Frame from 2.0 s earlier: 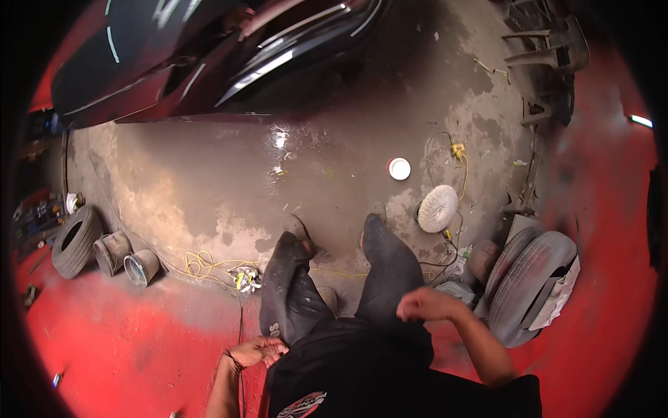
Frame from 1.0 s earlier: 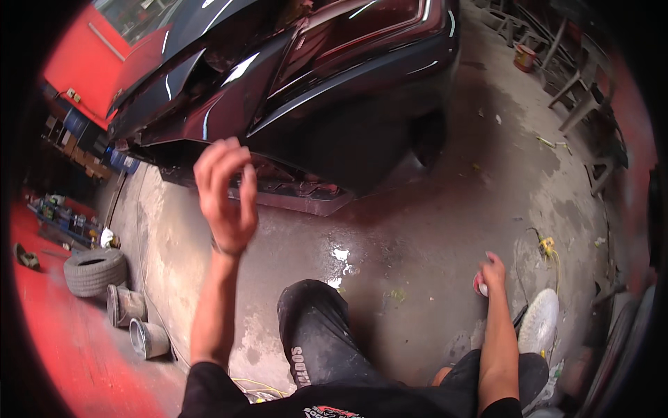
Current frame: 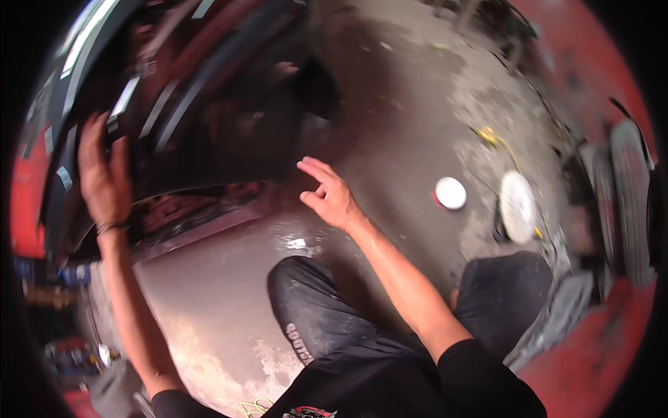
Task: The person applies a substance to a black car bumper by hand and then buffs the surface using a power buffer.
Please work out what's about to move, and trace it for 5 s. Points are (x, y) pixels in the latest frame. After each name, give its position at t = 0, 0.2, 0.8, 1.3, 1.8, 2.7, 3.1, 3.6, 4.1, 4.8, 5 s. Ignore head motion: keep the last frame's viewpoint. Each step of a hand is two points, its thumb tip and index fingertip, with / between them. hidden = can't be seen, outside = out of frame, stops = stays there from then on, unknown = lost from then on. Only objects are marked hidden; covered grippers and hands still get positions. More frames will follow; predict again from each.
left hand: (114, 137)/(102, 110) (108, 142)/(99, 116) (112, 147)/(93, 119) (129, 142)/(106, 114) (131, 137)/(108, 109) unknown
right hand: (306, 196)/(301, 166) (414, 197)/(430, 178) (393, 166)/(393, 158) (277, 183)/(281, 163) (289, 83)/(308, 78) (272, 142)/(256, 121) (291, 130)/(264, 128) (300, 182)/(299, 171) (331, 139)/(334, 120) (306, 159)/(309, 138) (319, 151)/(324, 132)

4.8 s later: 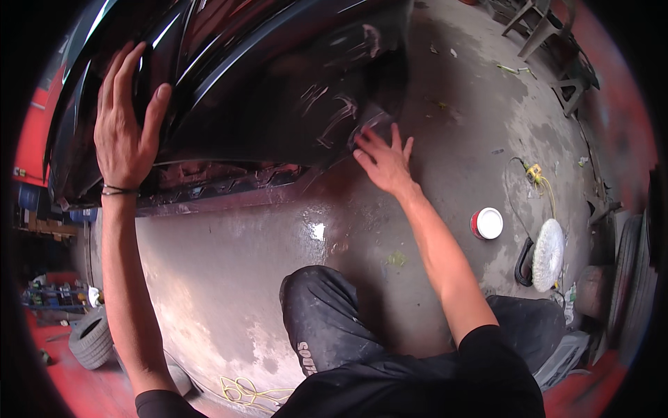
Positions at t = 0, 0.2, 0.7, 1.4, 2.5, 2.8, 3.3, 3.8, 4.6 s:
power buffer with white wool pad: (546, 256) (546, 256) (546, 256) (546, 256) (546, 256) (546, 256) (539, 255) (533, 256) (582, 256)
left hand: (160, 83)/(142, 40) (169, 78)/(151, 36) (163, 81)/(144, 39) (160, 83)/(135, 38) (150, 82)/(142, 48) (155, 77)/(141, 46) (201, 135)/(177, 102) (448, 267)/(445, 250) (543, 299)/(551, 268)
right hand: (362, 152)/(369, 130) (378, 147)/(386, 128) (366, 143)/(376, 122) (301, 128)/(330, 127) (528, 271)/(542, 250) (530, 280)/(546, 263) (539, 296)/(552, 285) (546, 265)/(538, 257) (576, 311)/(560, 289)

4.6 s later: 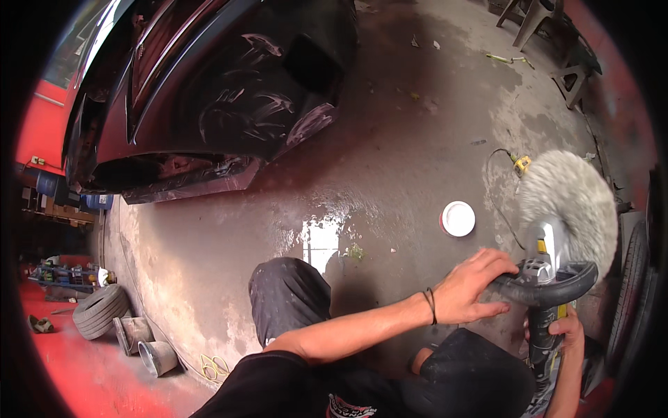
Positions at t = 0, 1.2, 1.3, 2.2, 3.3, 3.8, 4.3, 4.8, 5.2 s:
power buffer with white wool pad: (550, 256) (298, 186) (300, 185) (330, 142) (320, 151) (310, 134) (312, 132) (323, 119) (304, 143)
left hand: (497, 308)/(511, 270) (343, 182)/(344, 175) (345, 180)/(346, 171) (348, 127)/(343, 127) (361, 162)/(357, 157) (361, 147)/(359, 149) (361, 146)/(357, 148) (373, 133)/(368, 133) (354, 155)/(350, 156)
right hand: (549, 330)/(534, 300) (384, 262)/(402, 258) (383, 260)/(400, 255) (406, 198)/(416, 194) (350, 254)/(353, 252) (302, 232)/(274, 241) (301, 223)/(270, 233) (309, 211)/(277, 218) (299, 236)/(274, 244)

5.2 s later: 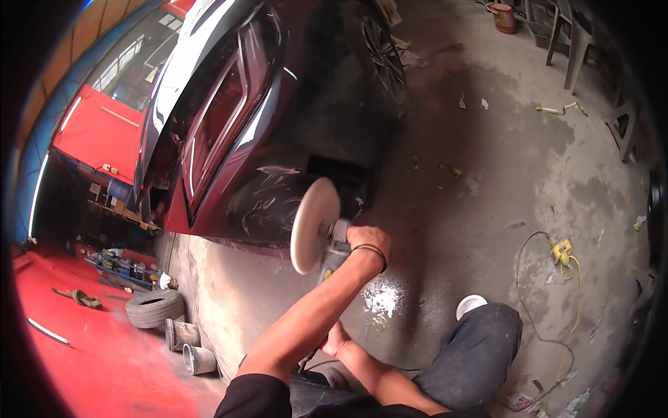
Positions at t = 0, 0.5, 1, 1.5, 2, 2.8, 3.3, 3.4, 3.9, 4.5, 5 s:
power buffer with white wool pad: (329, 238) (366, 261) (385, 230) (372, 226) (382, 219) (373, 210) (357, 242) (354, 251) (375, 247) (384, 253) (375, 231)
left hand: (377, 247)/(376, 246) (367, 262)/(363, 250) (373, 230)/(372, 221) (361, 222)/(364, 222) (374, 220)/(374, 210) (357, 201)/(360, 200) (350, 235)/(353, 229) (344, 248)/(345, 242) (370, 250)/(370, 238) (376, 253)/(376, 242) (362, 227)/(364, 218)
right hand: (320, 309)/(303, 309) (421, 315)/(429, 307) (450, 277)/(460, 264) (442, 266)/(453, 259) (450, 266)/(455, 257) (448, 239)/(461, 233) (426, 278)/(435, 272) (418, 292)/(426, 285) (427, 302)/(435, 289) (435, 307)/(442, 295) (432, 279)/(442, 266)

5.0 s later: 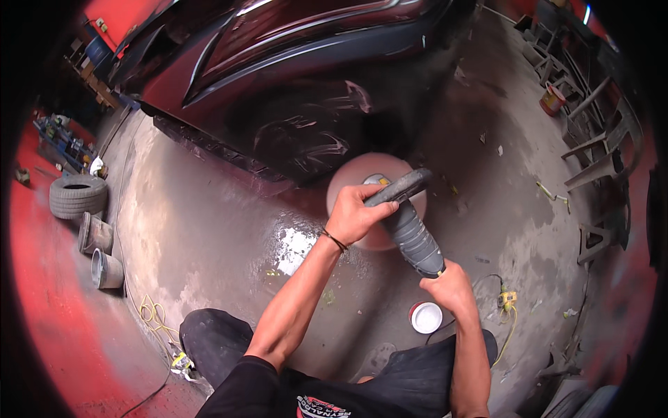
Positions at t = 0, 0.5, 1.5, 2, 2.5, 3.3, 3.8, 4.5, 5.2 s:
power buffer with white wool pad: (395, 212) (380, 213) (353, 191) (343, 202) (371, 207) (372, 203) (362, 207) (287, 223) (322, 207)
left hand: (394, 205)/(394, 195) (384, 200)/(382, 197) (383, 218)/(384, 204) (367, 234)/(369, 222) (392, 242)/(395, 232) (393, 238)/(397, 227) (386, 244)/(385, 235) (330, 255)/(325, 250) (370, 246)/(370, 245)
right hand: (426, 281)/(433, 271) (422, 282)/(429, 273) (300, 268)/(301, 272) (292, 281)/(295, 284) (321, 274)/(325, 278) (328, 274)/(330, 278) (324, 282)/(326, 284) (263, 309)/(262, 303) (264, 265)/(256, 264)

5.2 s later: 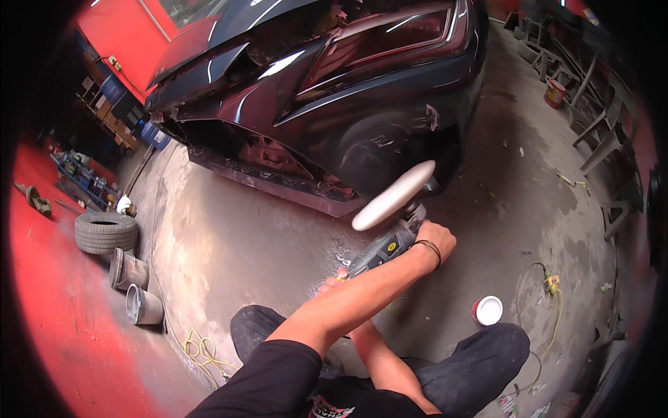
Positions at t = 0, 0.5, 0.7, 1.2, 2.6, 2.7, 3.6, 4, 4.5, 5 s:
power buffer with white wool pad: (397, 217) (329, 238) (332, 230) (360, 215) (383, 190) (404, 187) (290, 204) (319, 213) (359, 215) (392, 195)
left hand: (439, 248)/(438, 248) (367, 277)/(365, 271) (373, 269)/(369, 262) (400, 257)/(394, 251) (431, 228)/(423, 229) (450, 222)/(444, 221) (328, 258)/(324, 259) (353, 264)/(348, 264) (396, 259)/(390, 255) (436, 228)/(431, 225)
right hand: (351, 277)/(343, 276) (282, 302)/(266, 294) (281, 293)/(257, 286) (309, 284)/(297, 268) (346, 277)/(352, 255) (360, 271)/(361, 256) (250, 291)/(254, 275) (262, 287)/(263, 271) (307, 286)/(313, 269) (347, 277)/(348, 277)

